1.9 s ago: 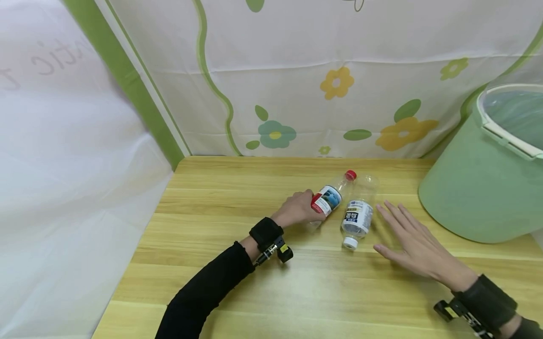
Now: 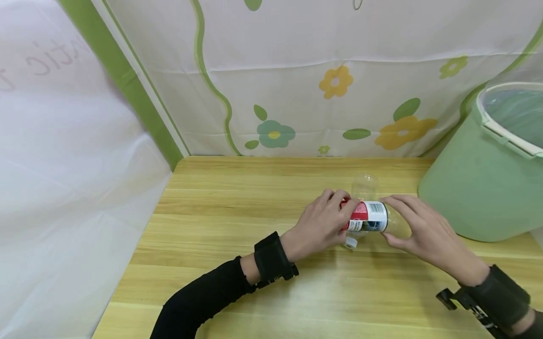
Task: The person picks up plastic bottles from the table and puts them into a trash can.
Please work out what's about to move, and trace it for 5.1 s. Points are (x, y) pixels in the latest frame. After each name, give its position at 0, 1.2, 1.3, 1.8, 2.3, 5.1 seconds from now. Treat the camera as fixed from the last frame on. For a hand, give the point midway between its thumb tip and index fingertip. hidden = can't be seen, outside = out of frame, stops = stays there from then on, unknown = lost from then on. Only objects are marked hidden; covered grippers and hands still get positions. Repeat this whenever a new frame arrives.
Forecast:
left hand: (355, 218) (302, 205) (286, 203) (253, 203) (254, 208) unknown

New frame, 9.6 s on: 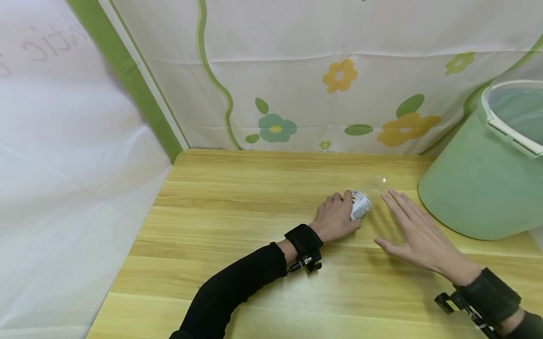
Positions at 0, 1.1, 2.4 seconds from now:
white-capped clear bottle: hidden (367, 205) (375, 223)

